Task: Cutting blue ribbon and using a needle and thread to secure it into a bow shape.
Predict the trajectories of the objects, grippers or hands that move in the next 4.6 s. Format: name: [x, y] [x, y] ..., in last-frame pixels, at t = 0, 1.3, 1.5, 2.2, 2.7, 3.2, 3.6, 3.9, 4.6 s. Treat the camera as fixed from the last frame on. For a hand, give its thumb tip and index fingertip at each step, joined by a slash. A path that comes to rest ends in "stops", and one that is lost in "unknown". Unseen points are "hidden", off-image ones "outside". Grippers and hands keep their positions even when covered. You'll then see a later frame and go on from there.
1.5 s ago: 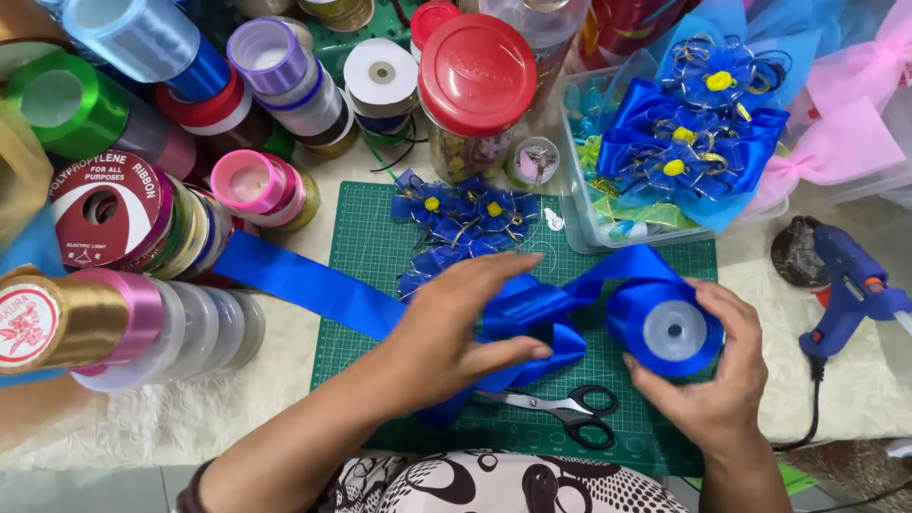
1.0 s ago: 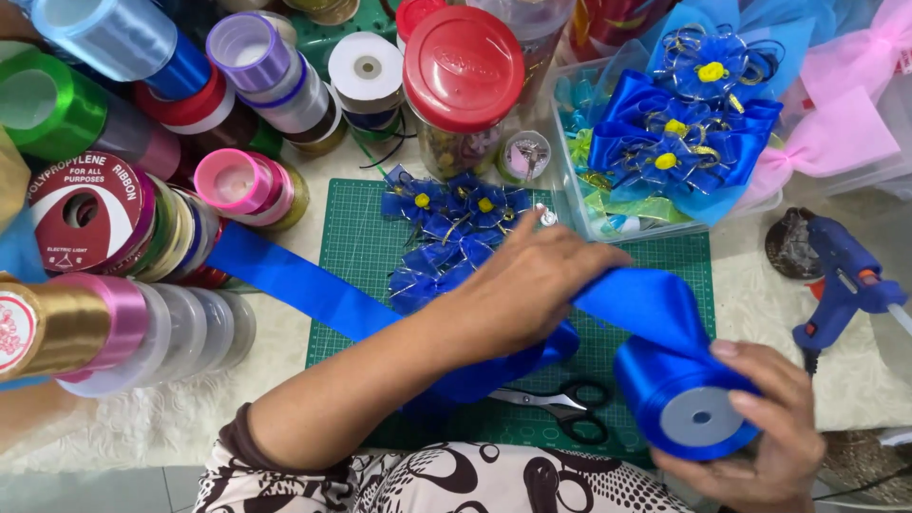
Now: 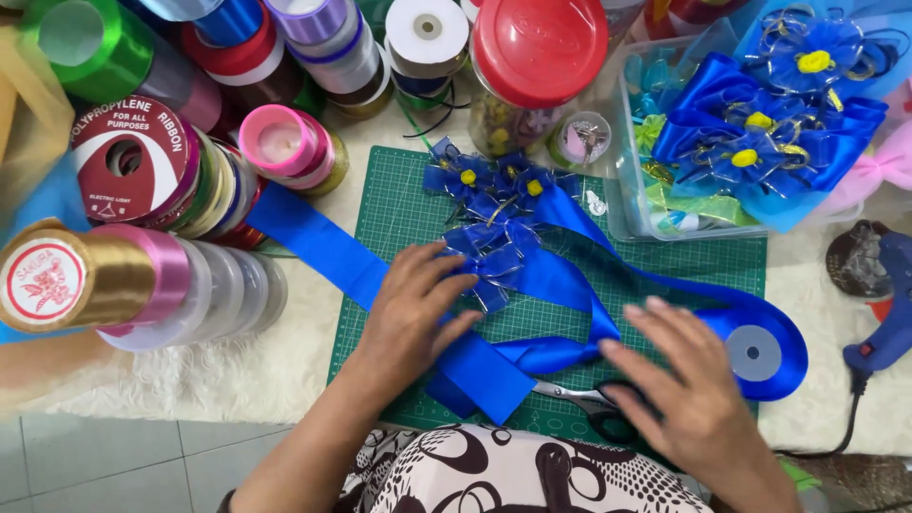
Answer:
blue satin ribbon strip: [363, 278] [363, 278] [363, 278] [363, 278] [401, 311] [433, 309] [559, 296] [459, 264] [453, 288]
long blue satin ribbon strip: [563, 349] [563, 349] [563, 349] [563, 349] [532, 393] [757, 367] [681, 433] [764, 348] [542, 306]
blue organza flower: [482, 266] [361, 250] [404, 330] stops
blue organza flower: [496, 232] [464, 260] [470, 259] [469, 249] stops
left hand: [483, 314]/[472, 278] [480, 260]/[464, 229] [479, 233]/[472, 194] [540, 366]/[541, 293] [480, 377]/[487, 342] [486, 315]/[486, 310] [536, 320]/[530, 321] [433, 228]/[431, 216] [527, 299]/[568, 266]
right hand: [606, 390]/[608, 342] [626, 313]/[675, 270] [639, 313]/[687, 274] [666, 322]/[672, 304] [551, 363]/[549, 353] [860, 360]/[837, 350] [654, 378]/[644, 366] [764, 323]/[776, 304] [660, 326]/[678, 303]

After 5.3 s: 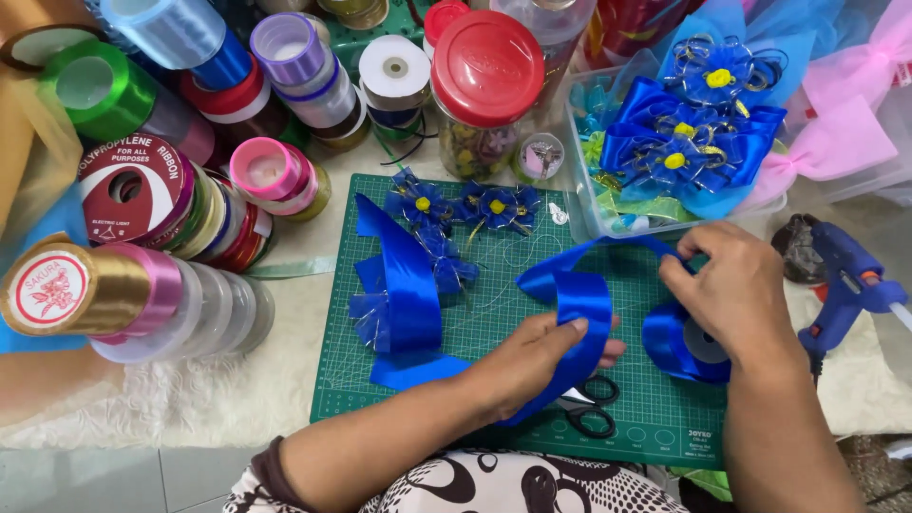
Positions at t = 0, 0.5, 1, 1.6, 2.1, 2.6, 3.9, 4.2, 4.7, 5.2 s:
blue satin ribbon roll: [687, 342] [687, 342] [731, 326] [697, 335] [679, 323] [736, 310] stops
long blue satin ribbon strip: [581, 321] [579, 262] [532, 263] [311, 304] [324, 352] [531, 172] [568, 218] [569, 221] [574, 232] [517, 201]
left hand: [585, 321]/[616, 319] [547, 241]/[600, 230] [493, 234]/[521, 202] [176, 281]/[207, 234] [69, 389]/[80, 394] [524, 189]/[596, 138] [586, 171]/[567, 136] [591, 172]/[572, 137] [607, 189]/[588, 138] [506, 122]/[489, 106]
right hand: [672, 259]/[684, 262] [618, 325]/[620, 322] [613, 357]/[645, 299] [662, 360]/[714, 271] [656, 342]/[679, 264] [593, 317]/[620, 196] [638, 137]/[642, 160] [634, 136]/[645, 172] [631, 139]/[649, 183] [542, 192]/[576, 145]

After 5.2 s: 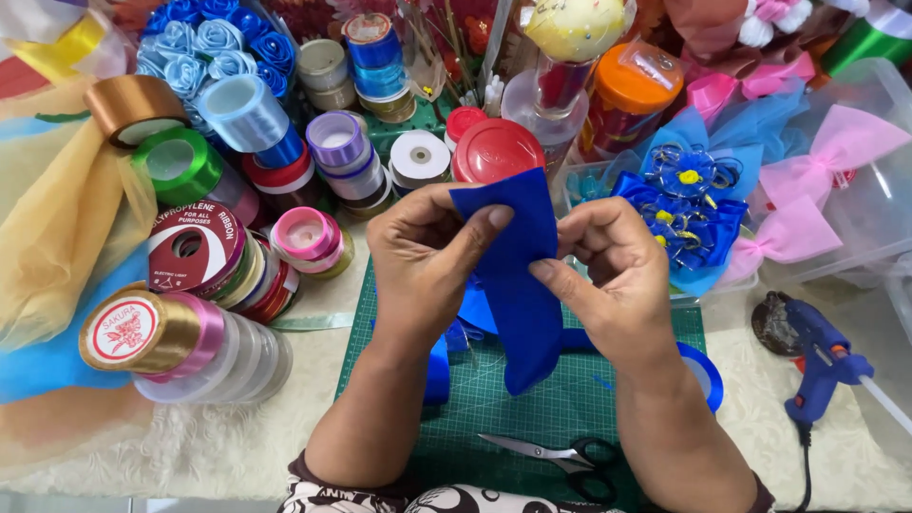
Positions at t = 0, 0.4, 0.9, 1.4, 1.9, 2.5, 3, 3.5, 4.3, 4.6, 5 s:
long blue satin ribbon strip: [516, 271] [448, 231] [431, 233] [430, 229] [416, 229] [411, 280] [443, 339] [440, 339] [442, 347] [489, 380] [490, 388]
black-handled scissors: [561, 457] [561, 457] [561, 457] [561, 457] [561, 457] [561, 457] [561, 457] [561, 457] [612, 476] [645, 474] [628, 463]
left hand: [508, 212]/[495, 199] [389, 154]/[378, 160] [322, 141]/[319, 144] [325, 134]/[324, 132] [293, 136]/[291, 140] [281, 212]/[265, 238] [586, 395]/[574, 316] [578, 378]/[548, 376] [565, 354]/[539, 350] [577, 342]/[552, 343] [578, 357]/[548, 355]
right hand: [536, 265]/[563, 230] [512, 305]/[512, 240] [572, 348]/[563, 305] [580, 354]/[570, 331] [585, 337]/[582, 352] [599, 358]/[595, 365] [589, 380]/[587, 386] [620, 397]/[631, 390] [636, 508]/[646, 489] outside [654, 506]/[607, 509]

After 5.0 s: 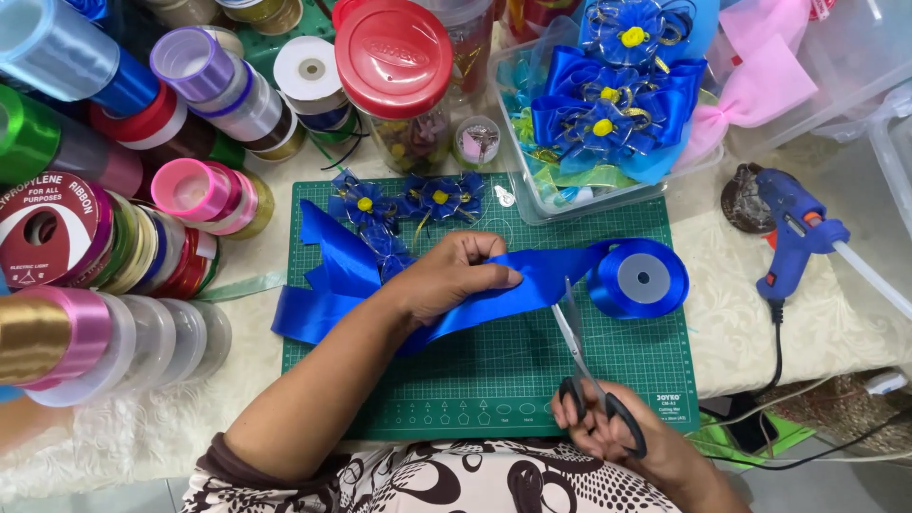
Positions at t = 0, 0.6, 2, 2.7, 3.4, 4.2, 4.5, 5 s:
long blue satin ribbon strip: [428, 325] [421, 322] [416, 339] [415, 336] [414, 343] [415, 344] [373, 264] [300, 310]
black-handled scissors: [586, 376] [578, 375] [557, 364] [553, 359] [549, 353] [549, 354] [546, 364] [550, 368]
left hand: [522, 275]/[488, 279] [495, 266]/[466, 265] [505, 291]/[472, 291] [503, 285]/[464, 285] [504, 292]/[468, 292] [501, 291]/[468, 291] [404, 230]/[387, 239] [475, 258]/[456, 197]
right hand: [611, 417]/[571, 423] [604, 424]/[564, 421] [570, 401]/[545, 413] [555, 401]/[547, 421] [562, 391]/[548, 408] [546, 390]/[546, 414] [572, 400]/[583, 383] [624, 325]/[689, 294]

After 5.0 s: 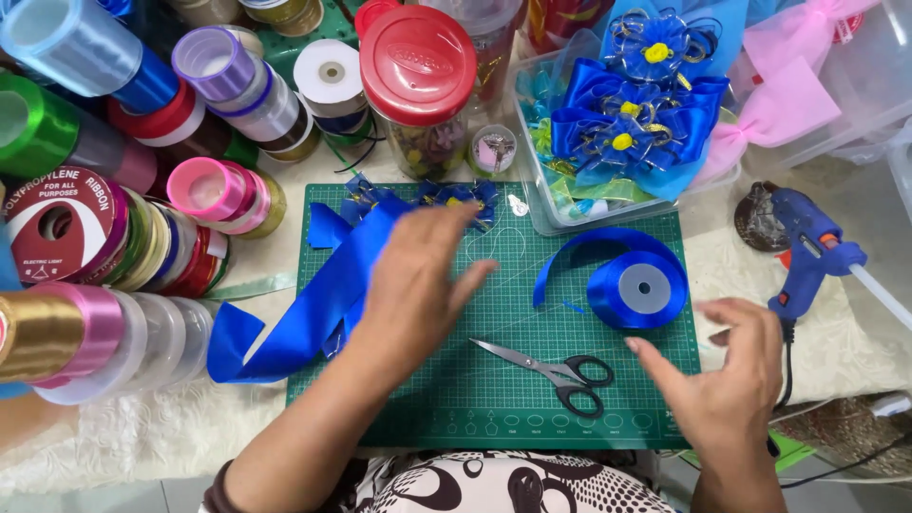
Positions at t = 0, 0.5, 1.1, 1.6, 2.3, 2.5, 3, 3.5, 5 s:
blue satin ribbon roll: [637, 289] [633, 294] [575, 370] [551, 385] [555, 408] [566, 403] [581, 420] [759, 511] [585, 383]
left hand: [492, 266]/[474, 205] [629, 337]/[590, 268] [571, 426]/[549, 319] [542, 445]/[525, 337] [557, 461]/[547, 362] [571, 461]/[553, 345] [527, 361]/[546, 326] [542, 319]/[524, 254] [588, 440]/[567, 330]
right hand: [637, 338]/[705, 311] [606, 331]/[681, 253] [600, 427]/[633, 312] [584, 429]/[545, 360] [566, 415]/[568, 377] [587, 397]/[585, 370] [626, 407]/[607, 368] outside [612, 376]/[615, 356]

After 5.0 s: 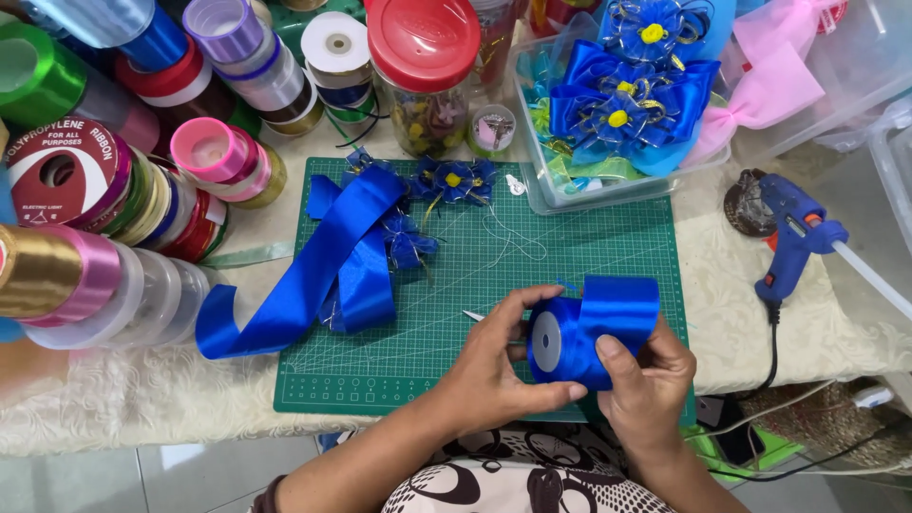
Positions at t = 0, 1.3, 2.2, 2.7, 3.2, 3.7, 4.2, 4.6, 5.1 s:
blue satin ribbon roll: [577, 342] [537, 341] [578, 302] [557, 313] [537, 389] [536, 406] [535, 415] [521, 386] [493, 362]
left hand: [579, 391]/[561, 291] [518, 389]/[525, 293] [579, 359]/[545, 284] [548, 356]/[516, 268] [519, 367]/[550, 314] [505, 375]/[550, 313] [512, 370]/[558, 358] [478, 328]/[540, 336] [446, 305]/[521, 309]
right hand: [604, 339]/[607, 323] [552, 351]/[555, 302] [568, 323]/[599, 288] [560, 329]/[567, 315] [569, 352]/[557, 322] [561, 348]/[547, 345] [559, 343]/[556, 347] [728, 318]/[743, 312] [770, 239]/[772, 247]

